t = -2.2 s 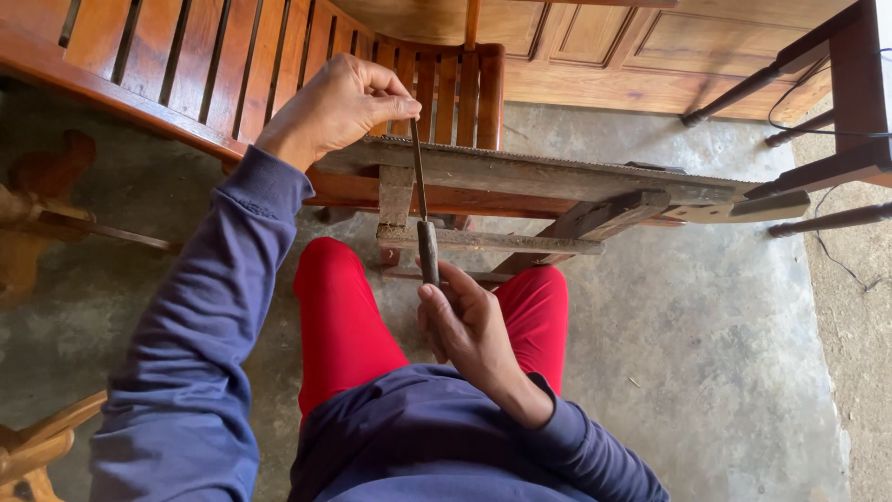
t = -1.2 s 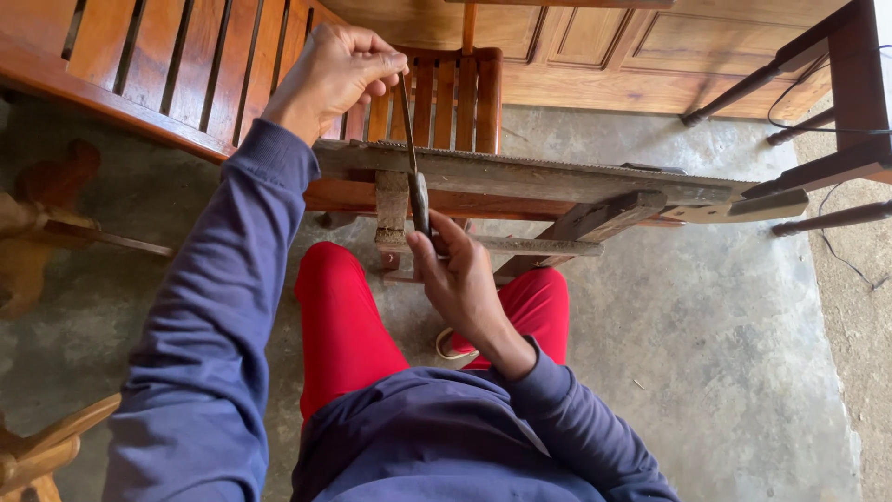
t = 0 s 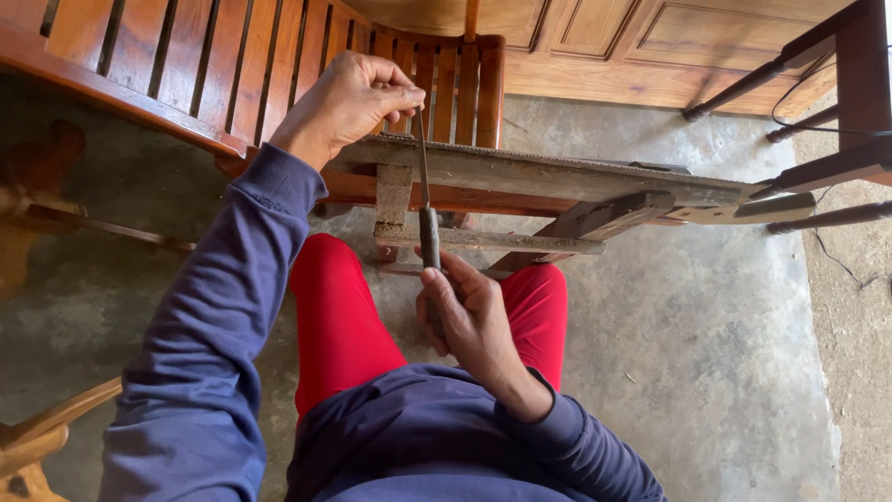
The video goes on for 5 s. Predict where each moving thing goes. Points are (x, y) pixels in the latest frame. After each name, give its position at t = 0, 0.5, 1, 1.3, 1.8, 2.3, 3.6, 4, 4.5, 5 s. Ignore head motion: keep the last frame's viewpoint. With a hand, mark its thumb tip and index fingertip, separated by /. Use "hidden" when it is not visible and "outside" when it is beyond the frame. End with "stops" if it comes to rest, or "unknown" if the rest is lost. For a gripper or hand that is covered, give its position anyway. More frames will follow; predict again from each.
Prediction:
metal file with dark handle: (428, 219) (423, 186) (430, 221) (432, 229) (428, 193) (428, 215) (432, 212) (431, 216) (423, 193) (436, 223)
left hand: (421, 96)/(418, 103) (402, 53)/(407, 61) (420, 96)/(417, 103) (422, 110)/(418, 114) (415, 74)/(411, 83) (411, 81)/(412, 89) (419, 90)/(416, 97) (419, 93)/(415, 100) (399, 58)/(403, 66) (420, 99)/(416, 105)
right hand: (430, 272)/(414, 249) (418, 241)/(419, 215) (433, 279)/(419, 256) (439, 287)/(420, 264) (433, 244)/(413, 231) (426, 276)/(420, 248) (437, 266)/(420, 246) (438, 266)/(420, 248) (423, 251)/(423, 221) (446, 276)/(421, 261)

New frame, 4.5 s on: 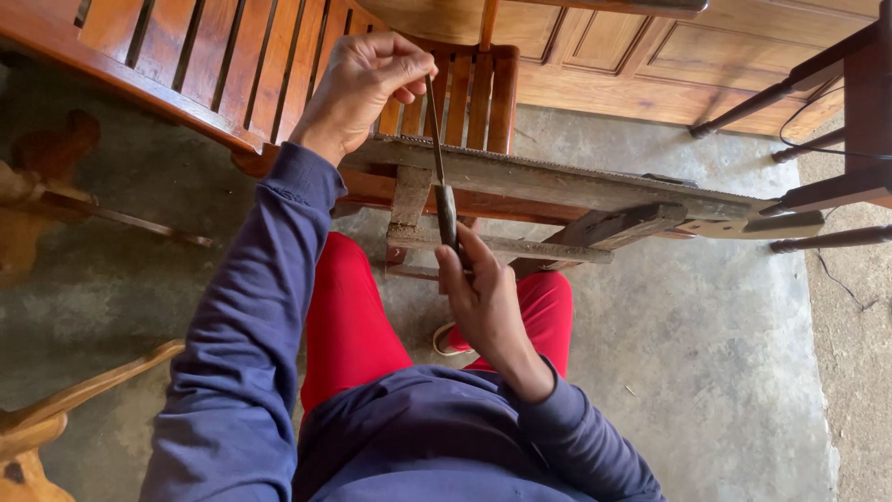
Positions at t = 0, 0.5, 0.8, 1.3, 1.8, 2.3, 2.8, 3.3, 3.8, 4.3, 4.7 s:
metal file with dark handle: (443, 194) (455, 224) (453, 222) (447, 177) (447, 208) (449, 213) (447, 231) (444, 187) (445, 223) (448, 218) (442, 191)
left hand: (428, 61)/(430, 70) (444, 102)/(440, 109) (445, 103)/(439, 111) (429, 59)/(427, 70) (436, 77)/(435, 89) (443, 91)/(442, 97) (449, 113)/(448, 113) (439, 66)/(440, 75) (451, 103)/(449, 105) (448, 99)/(446, 102) (438, 71)/(438, 77)
right hand: (441, 251)/(441, 222) (465, 276)/(439, 260) (462, 274)/(437, 258) (456, 227)/(436, 215) (445, 265)/(441, 238) (445, 270)/(446, 240) (441, 290)/(435, 260) (441, 239)/(434, 220) (440, 278)/(430, 254) (451, 268)/(430, 250) (446, 243)/(426, 225)

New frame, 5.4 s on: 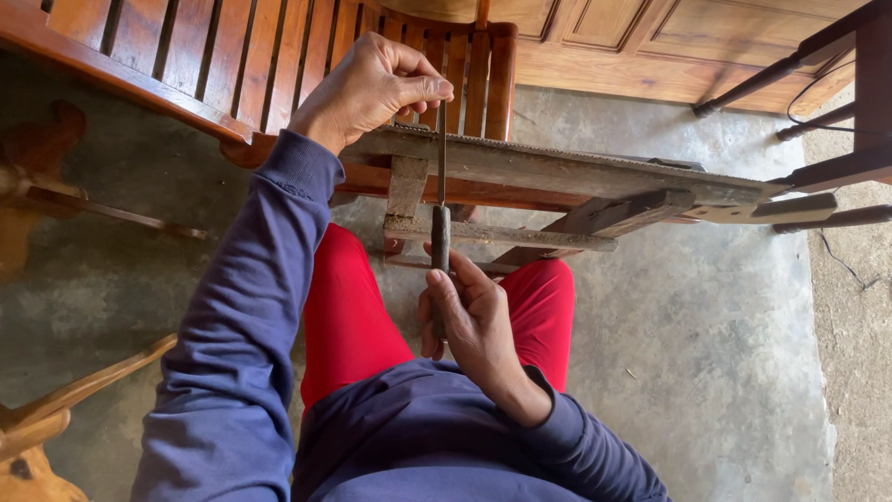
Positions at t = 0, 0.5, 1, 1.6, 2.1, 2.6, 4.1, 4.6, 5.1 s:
metal file with dark handle: (440, 215) (440, 199) (439, 211) (438, 216) (438, 216) (439, 215) (447, 188) (444, 211) (445, 219)
left hand: (449, 89)/(446, 92) (450, 74)/(447, 81) (448, 83)/(443, 91) (449, 89)/(445, 94) (447, 86)/(445, 93) (447, 88)/(441, 95) (430, 61)/(428, 70) (434, 75)/(432, 79) (440, 91)/(435, 98)
right hand: (435, 275)/(423, 250) (431, 256)/(421, 230) (437, 262)/(421, 238) (433, 274)/(421, 245) (433, 268)/(419, 243) (436, 271)/(421, 245) (451, 240)/(433, 221) (446, 269)/(431, 243) (451, 275)/(427, 253)

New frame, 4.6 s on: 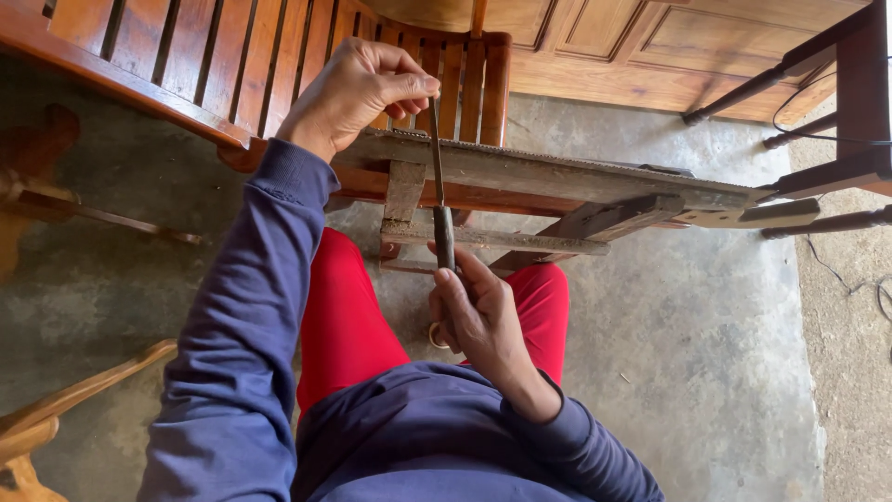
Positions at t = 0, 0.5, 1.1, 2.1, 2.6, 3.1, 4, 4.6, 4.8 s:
metal file with dark handle: (442, 215) (442, 223) (437, 200) (439, 183) (432, 215) (432, 205) (430, 220) (425, 186) (429, 195)
left hand: (432, 83)/(430, 87) (438, 99)/(432, 105) (428, 69)/(427, 77) (430, 58)/(429, 67) (436, 89)/(436, 92) (436, 81)/(435, 87) (439, 95)/(439, 98) (429, 66)/(429, 74) (433, 76)/(433, 83)
right hand: (444, 271)/(429, 246) (449, 278)/(425, 257) (441, 253)/(424, 233) (441, 236)/(423, 219) (422, 274)/(418, 248) (422, 262)/(415, 237) (425, 278)/(413, 252) (419, 235)/(400, 234) (419, 251)/(403, 246)

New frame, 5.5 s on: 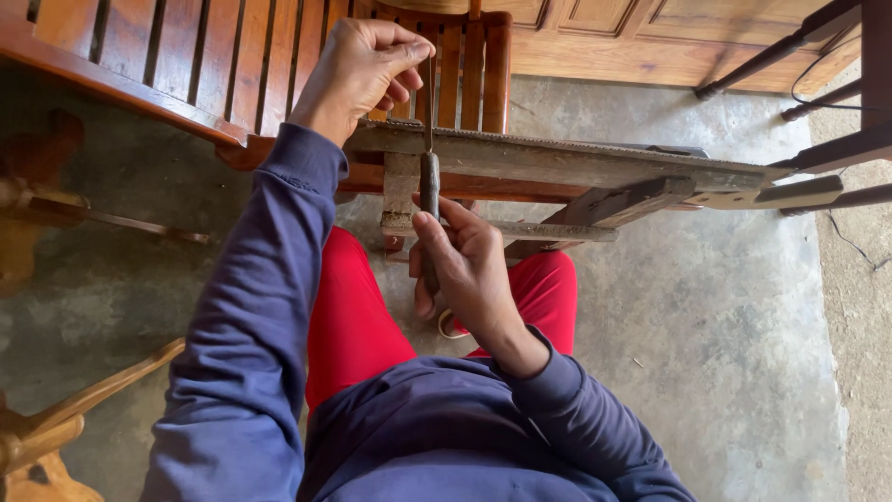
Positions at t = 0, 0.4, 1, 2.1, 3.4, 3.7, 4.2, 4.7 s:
metal file with dark handle: (429, 166) (424, 195) (428, 205) (428, 191) (421, 183) (420, 197) (422, 206) (426, 214)
left hand: (424, 48)/(429, 50) (426, 57)/(425, 68) (436, 75)/(434, 83) (431, 61)/(430, 67) (421, 51)/(424, 56) (424, 67)/(423, 76) (430, 76)/(431, 81) (430, 82)/(429, 89)
right hand: (421, 222)/(412, 201) (416, 256)/(408, 229) (417, 268)/(408, 242) (420, 252)/(410, 227) (416, 244)/(403, 220) (411, 257)/(396, 238) (410, 265)/(394, 244) (421, 273)/(407, 245)

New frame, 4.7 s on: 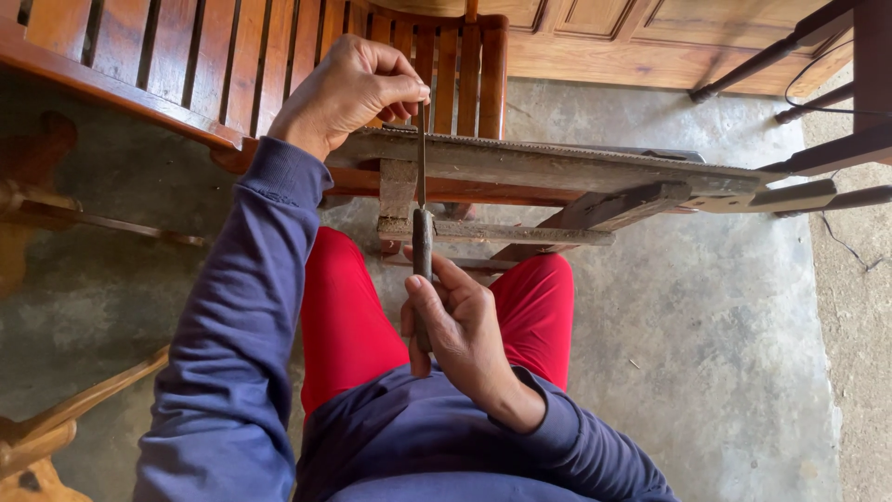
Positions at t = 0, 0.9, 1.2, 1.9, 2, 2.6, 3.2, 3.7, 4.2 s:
metal file with dark handle: (422, 220) (426, 209) (427, 214) (427, 210) (426, 215) (419, 168) (424, 206) (425, 175) (425, 211)
left hand: (426, 88)/(425, 94) (426, 80)/(421, 87) (426, 82)/(421, 89) (426, 77)/(416, 86) (425, 82)/(416, 89) (408, 43)/(405, 53) (426, 77)/(418, 82) (416, 51)/(412, 56) (426, 78)/(418, 82)
right hand: (417, 280)/(403, 252) (421, 270)/(407, 243) (428, 266)/(410, 243) (429, 267)/(410, 241) (429, 270)/(409, 246) (424, 221)/(404, 205) (424, 261)/(406, 237) (433, 226)/(407, 210) (426, 262)/(407, 240)

